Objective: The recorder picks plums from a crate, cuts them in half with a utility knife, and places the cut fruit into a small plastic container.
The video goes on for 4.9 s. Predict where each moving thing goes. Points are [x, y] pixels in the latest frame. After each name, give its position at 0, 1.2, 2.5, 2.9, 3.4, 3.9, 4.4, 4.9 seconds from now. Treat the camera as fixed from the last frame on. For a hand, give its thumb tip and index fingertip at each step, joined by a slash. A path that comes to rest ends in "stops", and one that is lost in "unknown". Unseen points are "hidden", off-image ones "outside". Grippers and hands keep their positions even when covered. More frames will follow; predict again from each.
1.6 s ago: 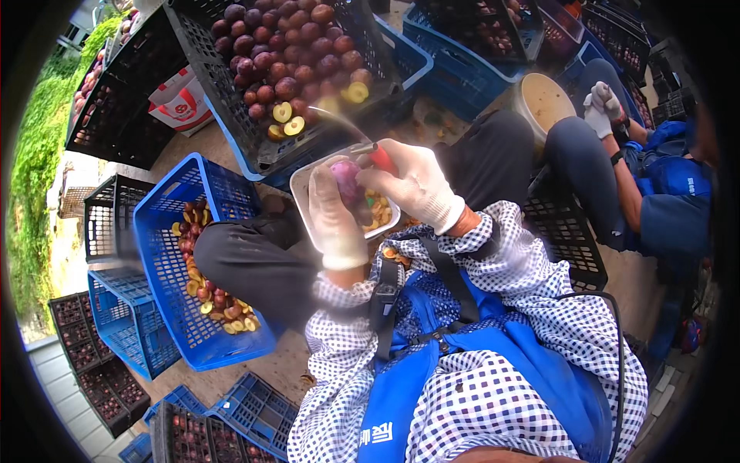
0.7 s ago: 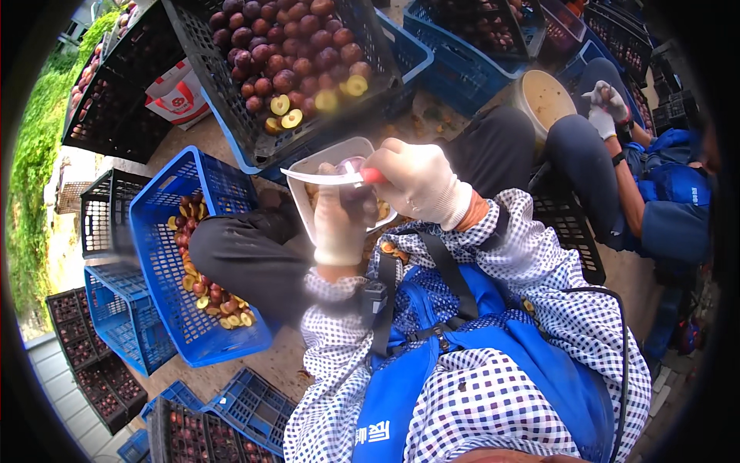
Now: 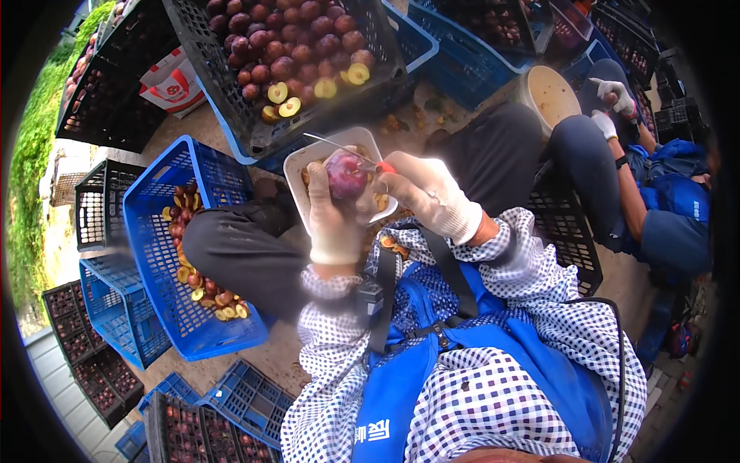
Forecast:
red-handled curved knife: [361, 159] [412, 157] [370, 172] [379, 172] [386, 173] [431, 162] [334, 97] [358, 113]
purple-red plum: [346, 174] [315, 170] [353, 174] [358, 176] [364, 172] [312, 186] [331, 156] [360, 161]
left hand: [306, 167]/[347, 152] [293, 166]/[321, 149] [378, 186]/[342, 154] [378, 185]/[340, 149] [392, 197]/[374, 150] [340, 201]/[326, 173] [306, 157]/[318, 110] [362, 155]/[354, 136]
right hand: [383, 183]/[383, 181] [419, 184]/[412, 190] [385, 185]/[382, 185] [387, 186]/[386, 187] [394, 191]/[375, 185] [451, 177]/[452, 166] [324, 138]/[325, 145] [347, 136]/[356, 145]

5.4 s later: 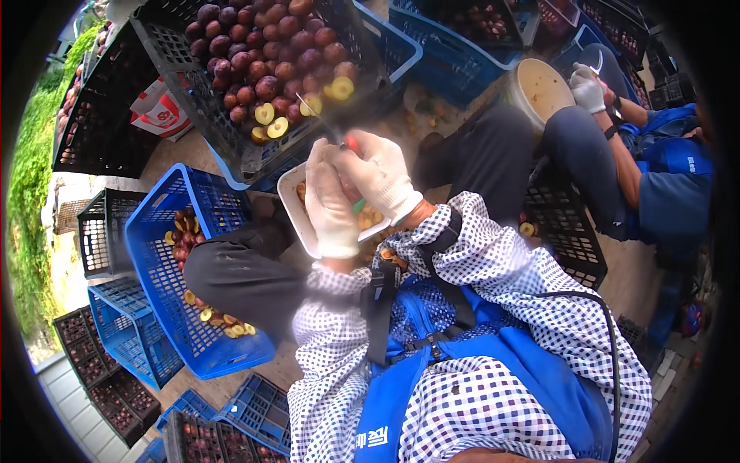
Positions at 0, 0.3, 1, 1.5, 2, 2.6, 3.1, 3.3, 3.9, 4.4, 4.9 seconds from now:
red-handled curved knife: [333, 130] [348, 121] [298, 165] [409, 74] [332, 101] [369, 65] [326, 141] [333, 156] [369, 144] [344, 198] [348, 192]
purple-red plum: hidden hidden hidden hidden [267, 91] [267, 95] [326, 165] [339, 184] [332, 196] [335, 206] [326, 201]
left hand: [322, 159]/[335, 139] [336, 163]/[336, 148] [305, 168]/[328, 154] [316, 164]/[356, 159] [279, 97]/[266, 97] [262, 84]/[271, 85] [311, 154]/[326, 144] [350, 175]/[341, 167] [284, 191]/[324, 173] [299, 198]/[325, 185] [299, 190]/[320, 183]
right hand: [331, 149]/[342, 160] [336, 138]/[338, 148] [317, 169]/[326, 158] [379, 82]/[376, 84] [335, 127]/[339, 133] [366, 89]/[362, 92] [344, 169]/[344, 143] [362, 182]/[356, 166] [382, 173]/[390, 163] [366, 214]/[371, 202] [365, 221]/[370, 208]

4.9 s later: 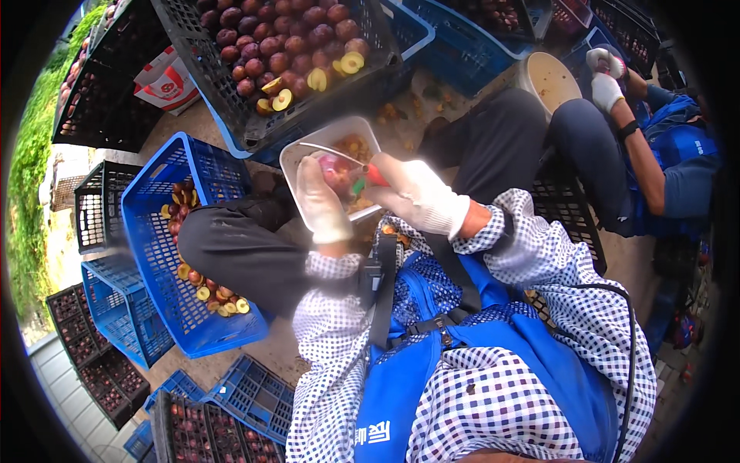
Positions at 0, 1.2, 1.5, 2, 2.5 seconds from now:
left hand: [305, 158]/[326, 155] [320, 182]/[341, 143] [354, 167]/[335, 139] [354, 169]/[339, 138] [359, 179]/[332, 149]
right hand: [373, 193]/[378, 181] [365, 196]/[370, 183] [361, 182]/[357, 164] [353, 192]/[341, 170] [371, 202]/[353, 182]

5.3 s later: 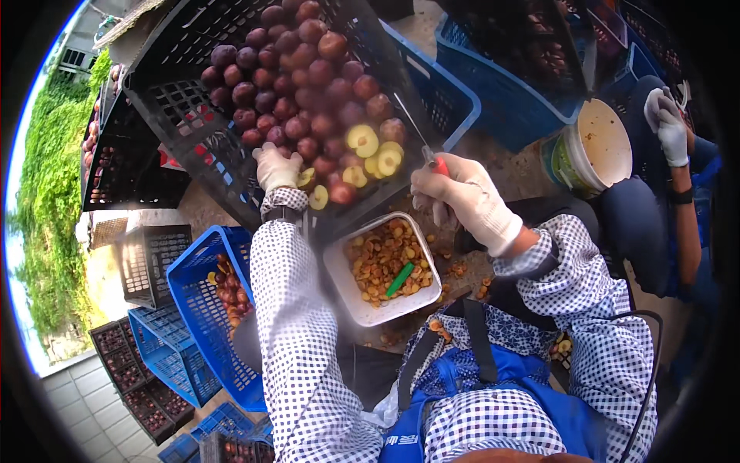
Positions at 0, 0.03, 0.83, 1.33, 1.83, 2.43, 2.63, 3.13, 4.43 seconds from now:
red-handled curved knife: [423, 144] [421, 144] [376, 265] [398, 290] [390, 292] [381, 311] [402, 293] [393, 297] [404, 287]
purple-red plum: [277, 150] [277, 151] [380, 286] [375, 299] [385, 300] [343, 286] [353, 290] [363, 291] [381, 306]
left hand: [294, 156]/[273, 148] [293, 156]/[274, 151] [357, 271]/[386, 264] [339, 298]/[372, 267] [369, 295]/[382, 276] [341, 288]/[351, 264] [321, 305]/[359, 268] [333, 303]/[369, 272] [398, 326]/[378, 284]
right hand: [424, 175]/[417, 188] [422, 175]/[415, 186] [411, 245]/[420, 234] [417, 317]/[415, 301] [403, 315]/[404, 304] [406, 332]/[397, 325] [422, 319]/[424, 305] [411, 323]/[414, 311] [417, 318]/[397, 297]

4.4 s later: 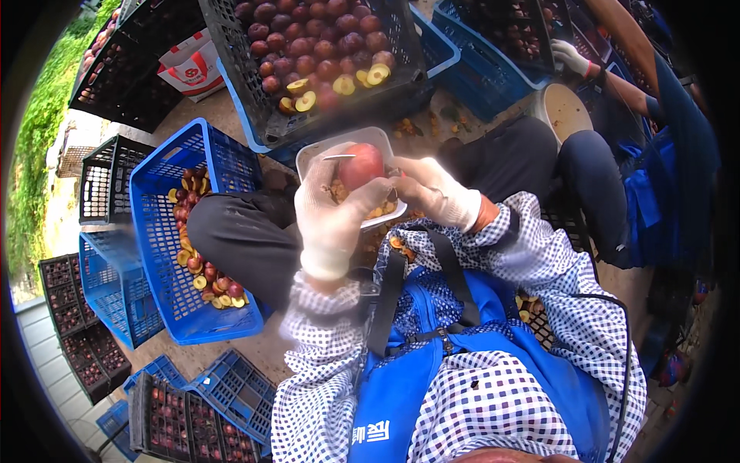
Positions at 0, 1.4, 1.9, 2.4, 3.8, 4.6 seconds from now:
red-handled curved knife: [382, 166] [374, 89] [348, 115] [369, 119] [443, 44] [395, 108]
small purple-red plum: hidden hidden hidden hidden [274, 69] [349, 122]
left hand: [377, 184]/[359, 150] [364, 195]/[353, 124] [361, 157]/[344, 124] [348, 151]/[367, 152] [296, 76]/[285, 66] [313, 103]/[355, 104]
right hand: [391, 203]/[374, 177] [386, 115]/[382, 129] [341, 139]/[347, 149] [356, 131]/[363, 141] [437, 39]/[419, 68] [401, 120]/[398, 128]

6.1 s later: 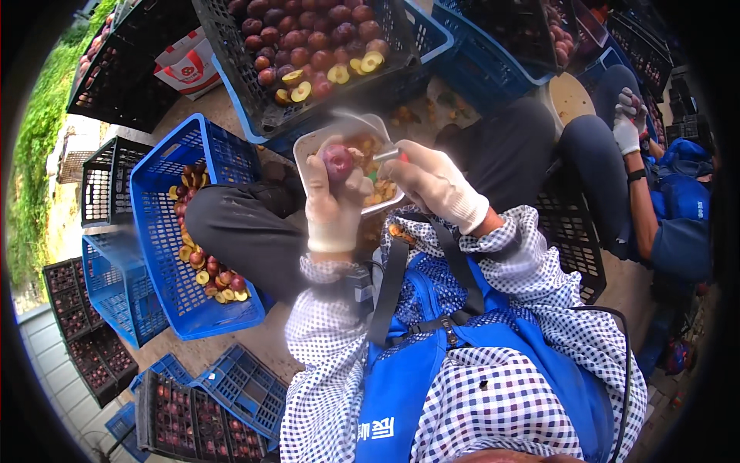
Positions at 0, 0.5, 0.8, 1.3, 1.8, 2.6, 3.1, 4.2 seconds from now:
red-handled curved knife: [384, 146] [363, 168] [358, 163] [368, 148] [370, 155] [366, 65] [351, 104] [411, 27]
small purple-red plum: [336, 161] [334, 162] [346, 158] [350, 148] [350, 145] [339, 130] [356, 143] [300, 93]
left hand: [305, 161]/[339, 144] [304, 165]/[340, 144] [342, 165]/[354, 150] [367, 158]/[344, 136] [354, 155]/[356, 128] [338, 146]/[338, 96] [329, 134]/[348, 120] [315, 101]/[316, 108]
right hand: [392, 171]/[386, 174] [375, 190]/[384, 182] [367, 186]/[377, 175] [374, 173]/[370, 158] [369, 178]/[357, 151] [373, 86]/[369, 99] [333, 118]/[345, 122] [393, 32]/[378, 49]

